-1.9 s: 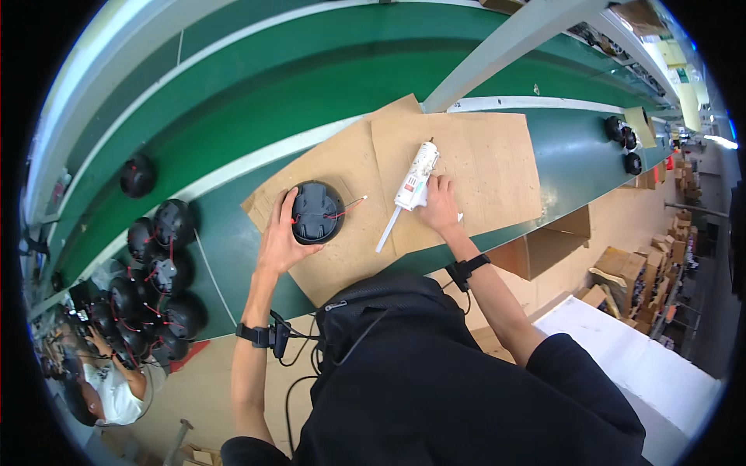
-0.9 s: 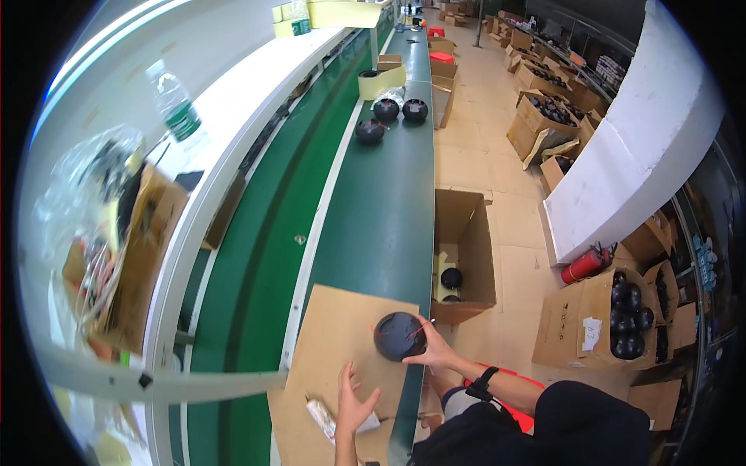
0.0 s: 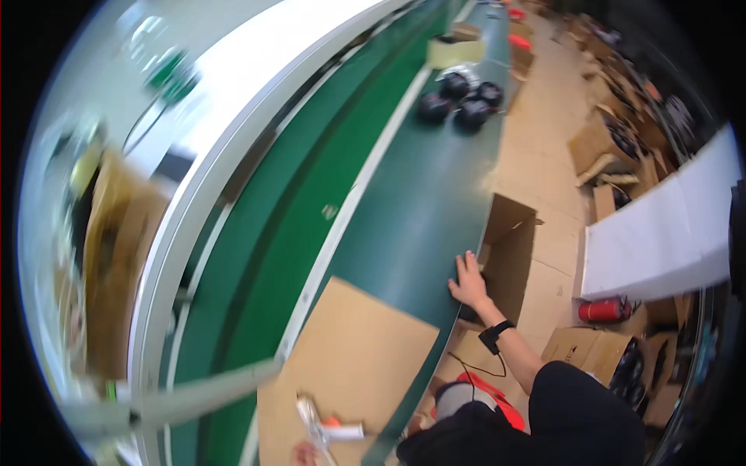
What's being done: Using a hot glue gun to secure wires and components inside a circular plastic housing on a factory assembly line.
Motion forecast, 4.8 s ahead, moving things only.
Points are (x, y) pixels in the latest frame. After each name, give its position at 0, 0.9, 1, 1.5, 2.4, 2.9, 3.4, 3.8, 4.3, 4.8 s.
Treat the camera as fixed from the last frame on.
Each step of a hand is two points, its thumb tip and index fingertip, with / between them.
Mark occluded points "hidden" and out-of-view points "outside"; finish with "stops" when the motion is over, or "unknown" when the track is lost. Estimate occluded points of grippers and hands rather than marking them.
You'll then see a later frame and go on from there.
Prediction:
white hot glue gun: (312, 422) (321, 416) (324, 413) (319, 419) (311, 432) outside outside outside outside outside
left hand: (309, 451)/(305, 445) outside outside outside outside outside outside (296, 465)/(297, 463) (289, 462)/(292, 460) (293, 458)/(294, 455)
right hand: (448, 279)/(458, 255) (376, 408)/(359, 388) (375, 405)/(361, 384) (374, 413)/(358, 389) (353, 419)/(343, 403) (345, 463)/(340, 456) outside outside outside outside

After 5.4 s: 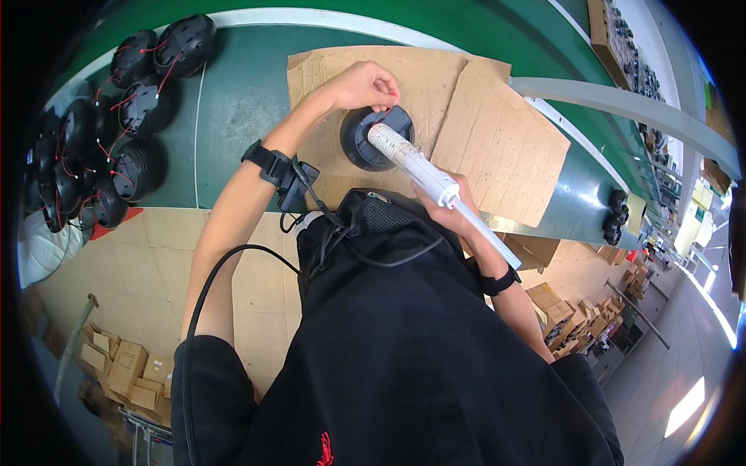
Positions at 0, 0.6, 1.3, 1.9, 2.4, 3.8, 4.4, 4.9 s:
white hot glue gun: (416, 167) (416, 165) (419, 167) (415, 165) (417, 166) (452, 185) (467, 175) (435, 192)
left hand: (396, 102)/(395, 102) (396, 102)/(394, 103) (393, 102)/(392, 102) (336, 155)/(345, 152) (342, 136)/(349, 134) (376, 99)/(353, 102) (387, 174)/(394, 166) (388, 111)/(394, 103)
right hand: (415, 187)/(418, 179) (415, 188)/(417, 180) (419, 188)/(421, 182) (415, 188)/(418, 182) (417, 188)/(420, 181) (444, 206)/(442, 197) (458, 191)/(454, 182) (434, 213)/(439, 207)

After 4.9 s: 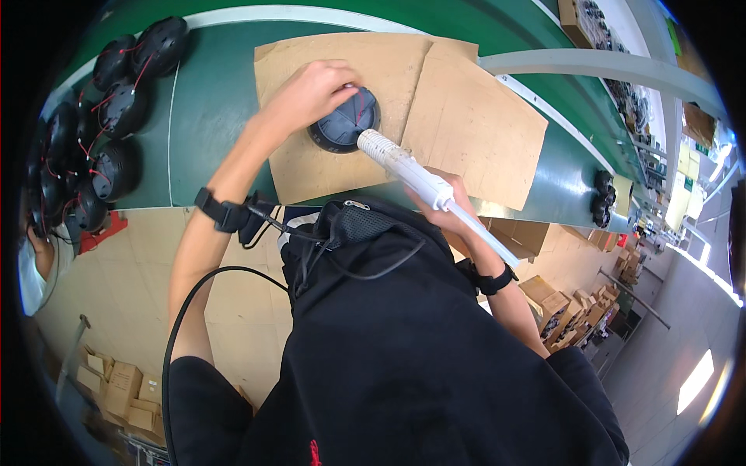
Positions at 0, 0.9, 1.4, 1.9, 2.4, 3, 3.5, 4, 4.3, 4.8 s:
white hot glue gun: (408, 170) (409, 153) (411, 155) (412, 154) (414, 151) (411, 148) (412, 151) (413, 159) (414, 164) (415, 168)
left hand: (353, 90)/(358, 81) (374, 83)/(390, 64) (371, 84)/(388, 65) (337, 119)/(347, 98) (331, 163)/(338, 150) (332, 162)/(336, 152) (331, 130)/(334, 113) (340, 105)/(342, 90) (327, 117)/(330, 97) (326, 151)/(348, 83)
right hand: (409, 192)/(414, 186) (406, 172)/(408, 164) (409, 175)/(411, 164) (409, 176)/(413, 167) (410, 174)/(414, 165) (408, 173)/(414, 161) (411, 174)/(417, 169) (412, 183)/(412, 175) (413, 188)/(411, 179) (412, 192)/(411, 182)

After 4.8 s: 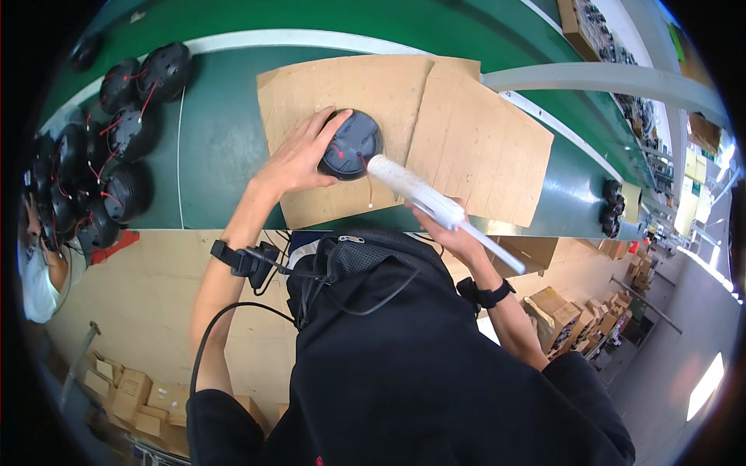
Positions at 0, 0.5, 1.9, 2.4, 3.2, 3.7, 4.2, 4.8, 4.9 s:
white hot glue gun: (417, 192) (457, 186) (486, 263) (495, 275) (525, 212) (515, 202) (509, 211) (513, 196) (515, 196)
round black plastic housing with red wires: (349, 144) (418, 143) (598, 209) (633, 227) stops
left hand: (329, 179)/(347, 110) (330, 184)/(343, 108) (496, 164)/(528, 147) (547, 187)/(554, 183) (287, 206)/(255, 156) (301, 203)/(290, 161) (385, 234)/(397, 227) (385, 225)/(381, 225) (382, 214)/(379, 213)
right hand: (416, 216)/(414, 207) (450, 202)/(452, 199) (477, 266)/(478, 263) (487, 279)/(486, 277) (518, 228)/(519, 219) (506, 218)/(504, 212) (505, 226)/(504, 219) (508, 213)/(507, 206) (508, 212)/(507, 206)

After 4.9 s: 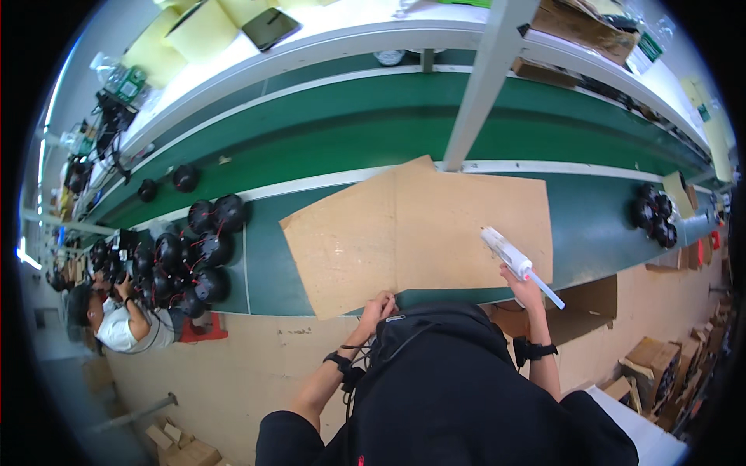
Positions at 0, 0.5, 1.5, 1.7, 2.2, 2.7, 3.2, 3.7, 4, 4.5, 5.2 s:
white hot glue gun: (507, 253) (503, 246) (499, 243) (498, 243) (496, 245) (493, 246) (489, 246) (473, 248) (481, 256) stops
left hand: (396, 301)/(395, 302) (347, 263)/(351, 261) (358, 264)/(360, 263) (352, 264)/(355, 264) (348, 264)/(352, 266) (351, 267)/(352, 263) (348, 271)/(347, 264) (339, 278)/(340, 271) (345, 271)/(345, 264) (334, 268)/(338, 266) (330, 276)/(332, 276)
right hand: (502, 270)/(504, 266) (500, 262)/(501, 259) (495, 259)/(494, 256) (494, 259)/(494, 256) (492, 263)/(492, 259) (490, 263)/(491, 260) (486, 262)/(488, 259) (474, 264)/(476, 257) (481, 268)/(484, 261) (477, 270)/(479, 273) (475, 270)/(477, 268)

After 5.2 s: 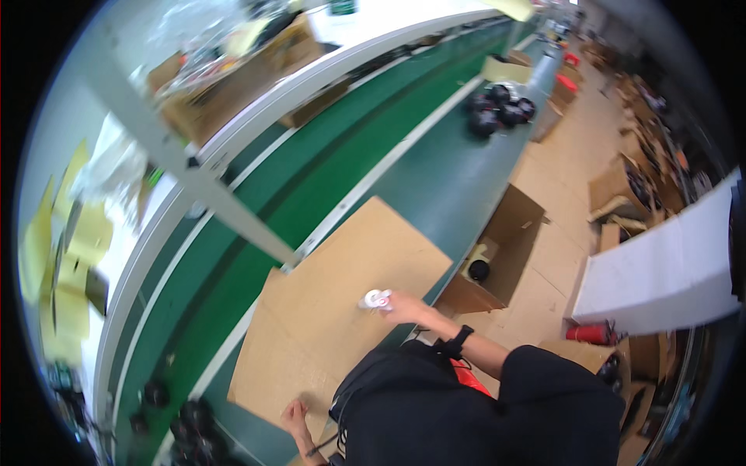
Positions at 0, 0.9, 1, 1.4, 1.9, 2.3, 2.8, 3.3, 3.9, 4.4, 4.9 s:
white hot glue gun: (375, 301) (399, 287) (398, 289) (402, 312) (376, 347) (339, 329) (319, 341) (295, 369) (273, 392) stops
round black plastic housing with red wires: (155, 394) (155, 394) (155, 394) (153, 387) (150, 381) (231, 408) (235, 410) (228, 409) (221, 407) (219, 407) hidden
left hand: (297, 401)/(299, 400) (227, 385)/(226, 388) (212, 400)/(212, 403) (169, 387)/(152, 391) (173, 374)/(149, 373) (279, 404)/(242, 379) (258, 401)/(249, 398) (250, 400)/(249, 396) (258, 412)/(256, 407) (258, 412)/(256, 408) unknown
right hand: (385, 312)/(387, 308) (404, 302)/(404, 293) (403, 304)/(405, 296) (402, 330)/(408, 318) (376, 366)/(383, 354) (346, 345)/(347, 337) (330, 356)/(328, 348) (305, 386)/(303, 378) (274, 405)/(282, 397) stops

